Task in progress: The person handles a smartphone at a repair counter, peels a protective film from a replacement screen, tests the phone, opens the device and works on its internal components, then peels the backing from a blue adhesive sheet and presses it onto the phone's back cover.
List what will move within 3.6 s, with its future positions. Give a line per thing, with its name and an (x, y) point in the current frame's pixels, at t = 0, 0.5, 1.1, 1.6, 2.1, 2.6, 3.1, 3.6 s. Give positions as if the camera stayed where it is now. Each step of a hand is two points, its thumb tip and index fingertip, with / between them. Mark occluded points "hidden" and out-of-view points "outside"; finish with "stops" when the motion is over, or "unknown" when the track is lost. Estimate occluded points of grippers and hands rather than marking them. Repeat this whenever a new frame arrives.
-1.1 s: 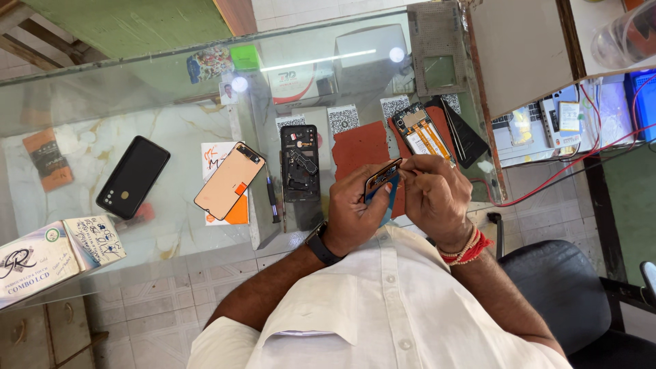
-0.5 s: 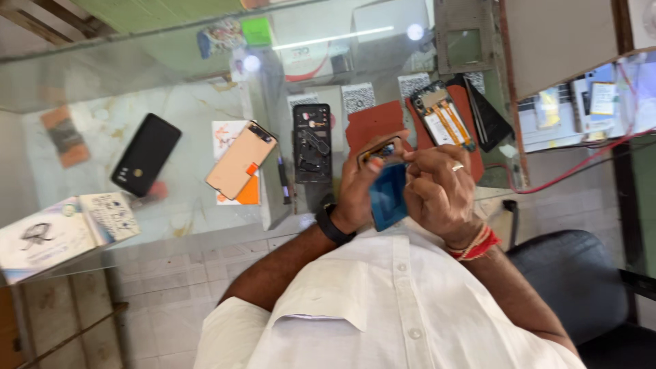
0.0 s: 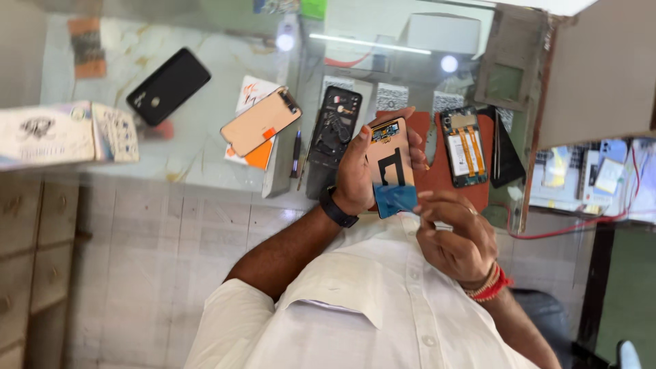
copper-backed replacement screen with black tape: (392, 167) (392, 173) (361, 201) (241, 240) (116, 283) (123, 253) (243, 202) (390, 202)
blue protective film: (396, 200) (435, 244) (470, 203) (379, 222) (181, 163) (189, 150) stops
left hand: (360, 125)/(409, 109) (341, 145)/(392, 113) (296, 204)/(337, 149) (169, 266)/(198, 198) (32, 323)/(60, 259) (46, 273)/(82, 219) (181, 194)/(215, 148) (321, 217)/(340, 179)
right hand: (421, 213)/(435, 228) (479, 256)/(500, 261) (508, 206)/(516, 202) (401, 221)/(397, 213) (199, 160)/(185, 157) (199, 157)/(181, 133) (282, 245)/(313, 175) (429, 197)/(455, 162)

